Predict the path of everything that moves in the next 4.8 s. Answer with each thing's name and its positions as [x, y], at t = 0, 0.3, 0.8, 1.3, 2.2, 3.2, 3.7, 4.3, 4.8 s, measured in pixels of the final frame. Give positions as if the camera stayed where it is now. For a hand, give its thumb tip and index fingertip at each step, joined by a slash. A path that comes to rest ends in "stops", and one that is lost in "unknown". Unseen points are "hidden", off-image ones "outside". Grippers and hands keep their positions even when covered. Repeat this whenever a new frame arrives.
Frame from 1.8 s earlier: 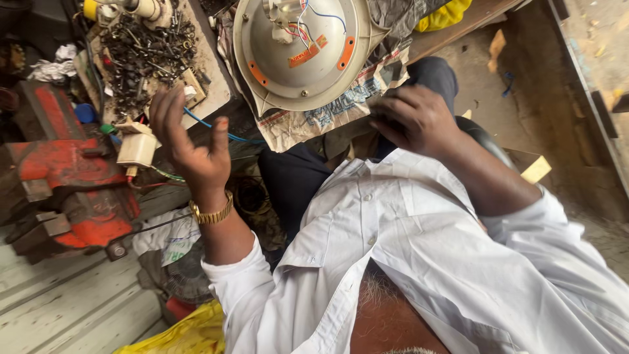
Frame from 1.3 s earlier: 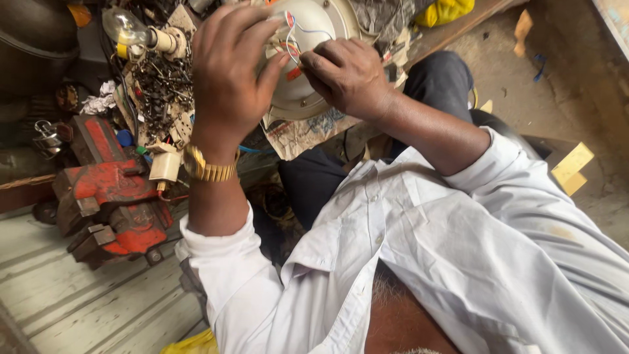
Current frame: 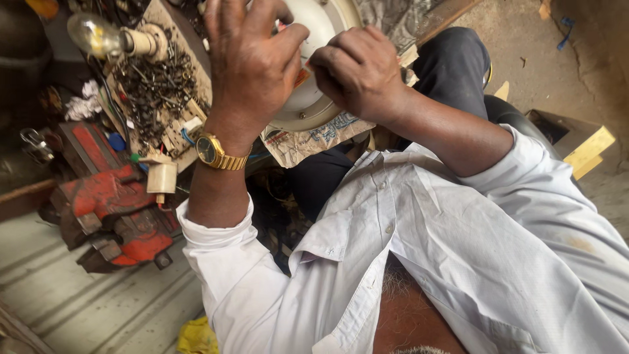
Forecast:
thin coloured fan motor wires: [305, 63] [308, 47] [312, 48] [314, 47] [311, 42] [303, 40] [303, 39] [308, 39] [308, 34]
right hand: [314, 68]/[317, 57] [322, 57]/[319, 47] [322, 56]/[321, 49] [321, 48]/[325, 38] [311, 45]/[324, 22] [311, 46]/[304, 33] [314, 45]/[313, 32] [310, 29]/[307, 41] [323, 42]/[307, 31]

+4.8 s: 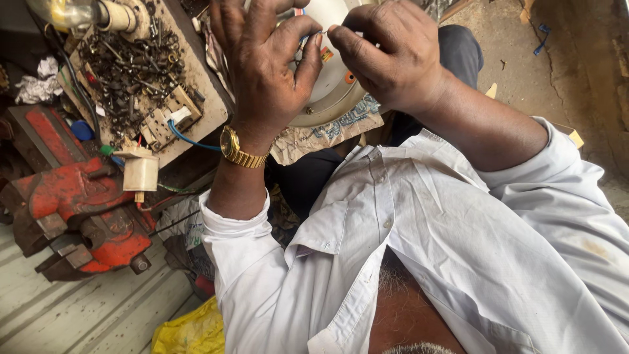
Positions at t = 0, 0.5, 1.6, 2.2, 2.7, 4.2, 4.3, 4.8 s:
thin coloured fan motor wires: [323, 31] [323, 30] [331, 31] [333, 28] [339, 25] stops
right hand: [349, 45]/[335, 32] [342, 39]/[335, 23] [340, 33]/[337, 25] [337, 34]/[332, 21] [344, 18]/[342, 28] [346, 20]/[345, 6] [338, 26]/[333, 12] [332, 23]/[336, 33]

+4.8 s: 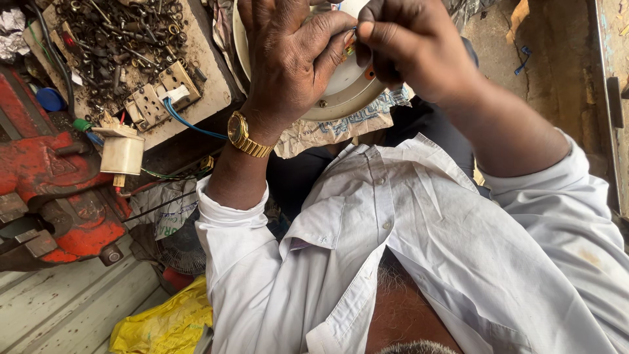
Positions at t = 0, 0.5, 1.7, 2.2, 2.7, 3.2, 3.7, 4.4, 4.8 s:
blue twin test cable: [199, 130] [199, 130] [199, 130] [234, 199] [249, 212] [286, 226] [333, 235] [374, 264] [387, 298]
thin coloured fan motor wires: [356, 29] [357, 26] hidden hidden hidden [327, 52] stops
left hand: [350, 33]/[347, 23] [347, 36]/[343, 26] [297, 152]/[285, 143] [283, 141]/[285, 146] [303, 157]/[302, 163] [327, 167]/[337, 159] [332, 187]/[341, 182] [306, 189]/[320, 194] [290, 230]/[318, 234]
right hand: [365, 26]/[365, 36] [382, 39]/[389, 24] unknown

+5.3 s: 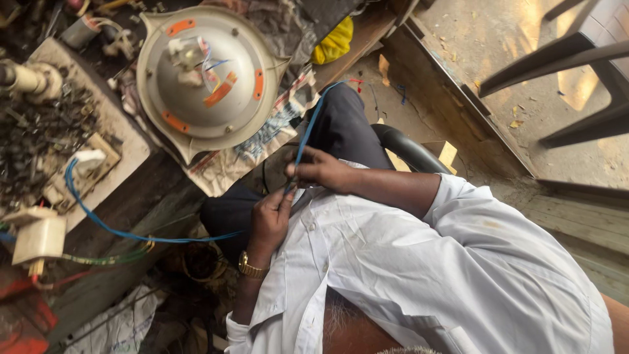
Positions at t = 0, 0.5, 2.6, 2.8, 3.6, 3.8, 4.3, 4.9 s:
blue twin test cable: [291, 185] [273, 251] [273, 154] [299, 134] [327, 167] [322, 167] [323, 163] [185, 234]
left hand: [292, 193]/[293, 189] [275, 256]/[272, 247] [186, 234]/[184, 243] [180, 233]/[180, 246] [340, 179]/[333, 164] [336, 179]/[329, 169] [328, 171]/[321, 161] [180, 116]/[169, 105]
right hand: [293, 170]/[289, 164] [305, 195]/[283, 180] unknown

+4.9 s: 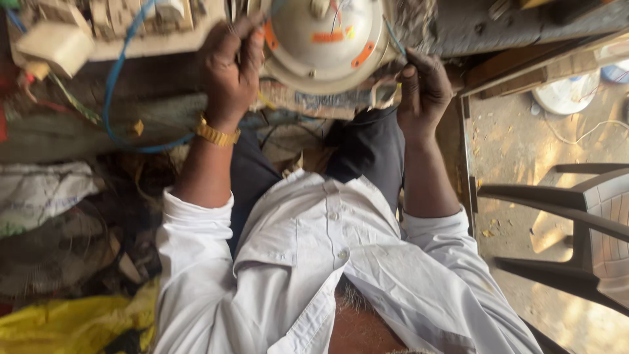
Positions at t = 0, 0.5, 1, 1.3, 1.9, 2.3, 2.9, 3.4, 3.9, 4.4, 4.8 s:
blue twin test cable: [187, 140] [191, 115] [187, 106] [187, 106] [174, 110] [137, 130] [142, 135] [145, 135] [181, 142] [189, 133] [191, 130]
left hand: [260, 31]/[259, 14] [283, 37]/[283, 19] [281, 35]/[280, 16] [282, 36]/[280, 19] [282, 28]/[278, 11] [169, 33]/[167, 35] [179, 42]/[176, 41] [195, 40]/[192, 47] [263, 49]/[259, 48] [280, 39]/[277, 37] [282, 41]/[278, 38]
right hand: [409, 67]/[409, 52] [404, 58]/[400, 47] [367, 69]/[372, 57] [364, 66]/[367, 54] [367, 61]/[369, 49] [385, 80]/[387, 70] [379, 98]/[385, 85] [378, 101]/[383, 90] [369, 118]/[376, 105] [368, 111]/[374, 98] [360, 86]/[366, 75]

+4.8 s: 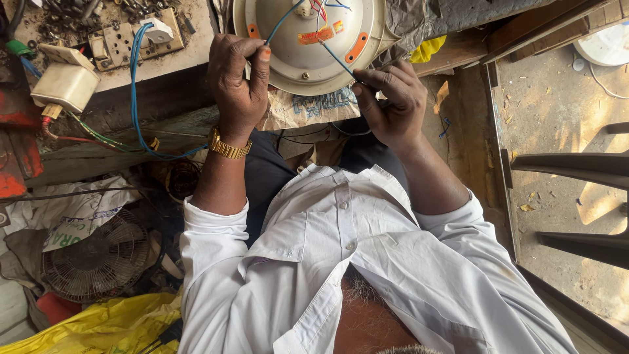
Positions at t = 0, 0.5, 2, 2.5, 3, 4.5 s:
blue twin test cable: [191, 151] [187, 149] [181, 138] [180, 99] stops
left hand: [269, 49]/[264, 46] [264, 46]/[259, 43] outside outside outside outside
right hand: [354, 84]/[358, 72] [348, 86]/[351, 74] outside outside outside outside

